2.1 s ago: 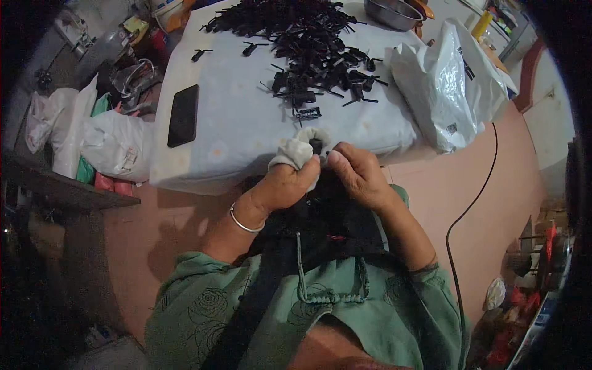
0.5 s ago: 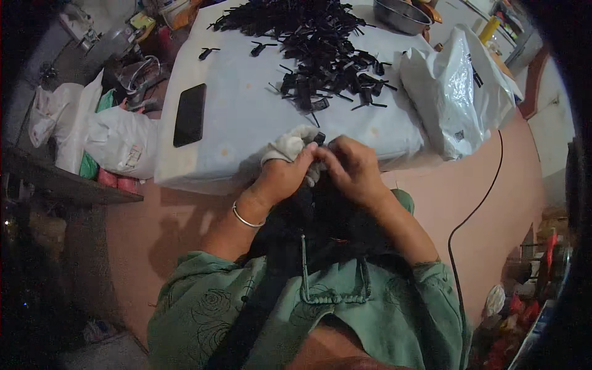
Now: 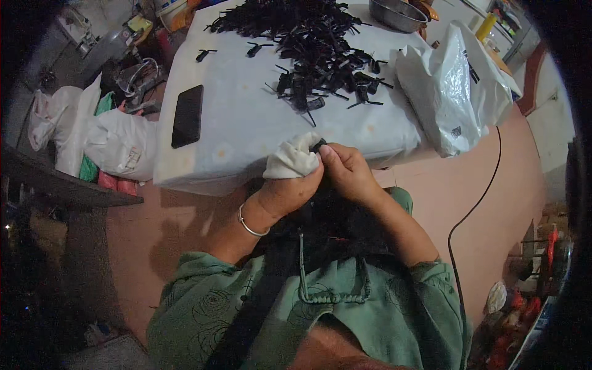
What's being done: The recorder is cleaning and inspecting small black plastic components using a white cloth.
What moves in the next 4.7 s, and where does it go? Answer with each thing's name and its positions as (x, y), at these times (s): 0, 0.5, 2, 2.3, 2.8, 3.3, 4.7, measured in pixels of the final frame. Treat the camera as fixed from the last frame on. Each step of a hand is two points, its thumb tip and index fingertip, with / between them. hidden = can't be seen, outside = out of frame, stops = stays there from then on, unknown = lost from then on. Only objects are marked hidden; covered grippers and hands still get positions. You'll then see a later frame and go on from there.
white cloth: (292, 158) (283, 146) (292, 156) (300, 168) (292, 163) (287, 166) (290, 159)
black plastic component: (318, 146) (304, 138) (313, 155) (324, 161) (313, 159) hidden hidden
black plastic component: (315, 104) (315, 104) (315, 104) (315, 104) (315, 104) (315, 104) (316, 146)
left hand: (318, 156)/(317, 143) (309, 146)/(309, 141) (312, 171)/(320, 150) (325, 181)/(333, 162) (313, 170)/(317, 162) (317, 173)/(317, 159) (317, 156)/(316, 144)
right hand: (321, 149)/(318, 163) (325, 157)/(325, 156) (336, 177)/(346, 176) (326, 163)/(337, 170) (322, 165)/(330, 177) (323, 138)/(332, 144) (320, 150)/(317, 161)

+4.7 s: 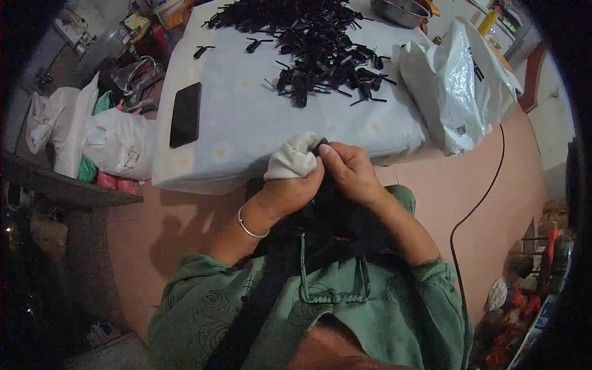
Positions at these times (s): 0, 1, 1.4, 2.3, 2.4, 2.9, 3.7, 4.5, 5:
white cloth: (292, 158) (297, 154) (296, 153) (294, 148) (287, 147) (290, 148) (294, 160) (296, 152) (299, 156)
black plastic component: (365, 92) (365, 92) (365, 92) (360, 96) (344, 108) (321, 138) (321, 148) (321, 150) (317, 146)
left hand: (320, 155)/(319, 143) (318, 161)/(328, 148) (318, 162)/(325, 148) (314, 146)/(318, 141) (307, 139)/(313, 135) (317, 143)/(317, 133) (320, 158)/(321, 148) stops
right hand: (323, 149)/(320, 160) (324, 156)/(331, 168) (330, 156)/(335, 165) (371, 114)/(374, 107) (356, 130)/(358, 125) (320, 159)/(335, 151) (323, 152)/(325, 163) (332, 159)/(332, 148) (319, 154)/(325, 164)

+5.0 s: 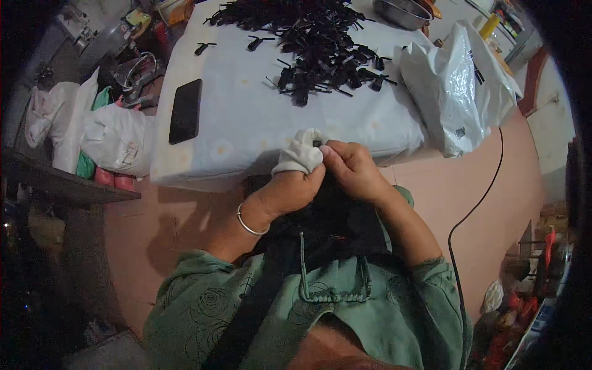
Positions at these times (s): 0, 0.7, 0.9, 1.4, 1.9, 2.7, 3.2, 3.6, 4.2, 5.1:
white cloth: (300, 154) (277, 159) (265, 148) (279, 147) (281, 153) (283, 148) (292, 155) (297, 157) (282, 150) (282, 140)
black plastic component: (300, 96) (314, 98) (320, 121) (308, 145) (307, 148) (305, 141) (314, 149) (315, 148) hidden hidden
left hand: (320, 158)/(322, 146) (305, 160)/(309, 157) (295, 147)/(298, 135) (312, 155)/(313, 135) (312, 158)/(312, 142) (312, 149)/(311, 135) (316, 159)/(322, 144) (320, 161)/(321, 144) (305, 151)/(308, 148) (309, 130)/(312, 125)
right hand: (320, 153)/(325, 162) (308, 103)/(325, 102) (323, 136)/(337, 128) (320, 165)/(326, 151) (318, 158)/(325, 165) (328, 152)/(324, 156) (323, 154)/(327, 161) (318, 154)/(318, 165) (328, 103)/(330, 99) (316, 154)/(325, 149)

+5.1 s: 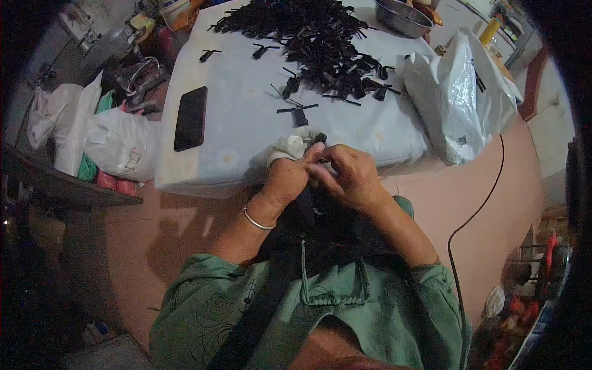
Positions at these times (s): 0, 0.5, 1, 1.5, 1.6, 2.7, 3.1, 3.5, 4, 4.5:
white cloth: (289, 148) (294, 160) (288, 148) (298, 158) (293, 154) (287, 177) (297, 160) (299, 165) (304, 170) (301, 166)
black plastic component: (320, 140) (322, 148) (310, 141) (319, 152) (312, 151) hidden hidden hidden hidden hidden
black plastic component: (300, 117) (300, 117) (300, 117) (300, 117) (300, 117) (309, 151) (330, 152) stops
left hand: (316, 140)/(319, 135) (320, 158)/(321, 147) (315, 150)/(314, 135) (321, 161)/(325, 147) (316, 159)/(320, 149) (295, 152)/(306, 153) (325, 161)/(326, 150) (324, 161)/(324, 148) (329, 172)/(329, 162) (324, 166)/(327, 156)
right hand: (322, 163)/(331, 158) (325, 153)/(325, 164) (332, 158)/(328, 160) (326, 160)/(329, 164) (324, 158)/(329, 168) (328, 153)/(324, 137) (328, 154)/(340, 156) (327, 155)/(330, 168) (330, 161)/(326, 174) (330, 162)/(327, 173)

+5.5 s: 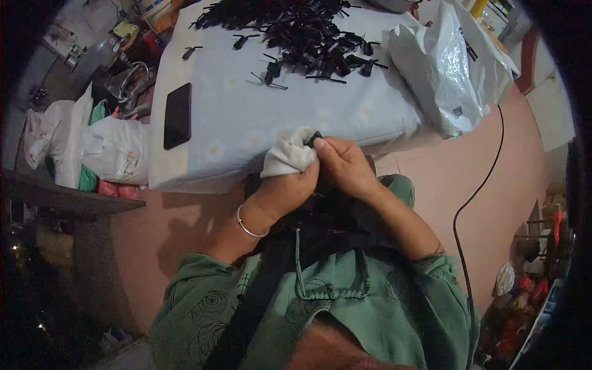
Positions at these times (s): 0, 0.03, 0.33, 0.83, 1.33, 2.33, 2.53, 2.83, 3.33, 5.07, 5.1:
white cloth: (289, 154) (287, 152) (281, 139) (292, 147) (288, 153) (273, 126) (273, 132) (280, 141) (283, 136) (279, 145) (280, 143)
black plastic component: (314, 140) (315, 138) (302, 128) (313, 141) (303, 141) hidden hidden hidden hidden hidden hidden
black plastic component: (273, 71) (273, 71) (273, 71) (273, 71) (273, 71) (304, 116) (301, 123) (308, 127) (303, 128) hidden hidden
left hand: (316, 149)/(314, 138) (315, 147)/(313, 136) (307, 139)/(308, 129) (313, 146)/(317, 130) (310, 153)/(308, 139) (300, 130)/(298, 119) (306, 134)/(305, 122) (309, 135)/(307, 123) (301, 131)/(302, 117) (309, 143)/(310, 135) (308, 142)/(310, 134)
right hand: (317, 143)/(311, 155) (321, 142)/(315, 153) (330, 156)/(331, 154) (328, 150)/(333, 158) (308, 143)/(313, 160) (306, 122)/(312, 124) (310, 121)/(315, 132) (310, 128)/(310, 141) (324, 134)/(324, 134) (315, 91)/(321, 80) (316, 96)/(321, 83)

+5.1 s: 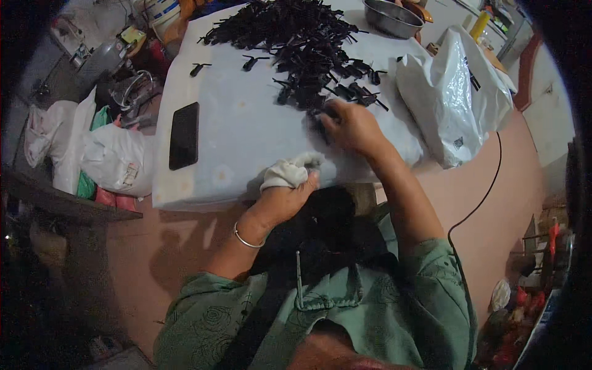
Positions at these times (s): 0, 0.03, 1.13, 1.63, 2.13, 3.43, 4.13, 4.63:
white cloth: (287, 173) (288, 170) (285, 162) (291, 173) (293, 184) (307, 181) (287, 174) (294, 171)
black plastic component: (317, 121) (316, 130) (314, 154) (322, 163) (322, 171) (325, 171) hidden hidden
black plastic component: hidden hidden (339, 131) (339, 131) (339, 131) (339, 131) (344, 130) (328, 163)
left hand: (316, 173)/(318, 163) (316, 172)/(318, 163) (307, 163)/(311, 156) (321, 172)/(322, 160) (321, 182)/(322, 169) (329, 184)/(329, 169) (311, 167)/(315, 168) (321, 168)/(322, 160)
right hand: (324, 118)/(329, 107) (324, 124)/(329, 111) (327, 171)/(323, 153) (326, 168)/(333, 176) (325, 171)/(321, 184) (327, 178)/(329, 186) (340, 151)/(348, 150) (328, 179)/(339, 176)

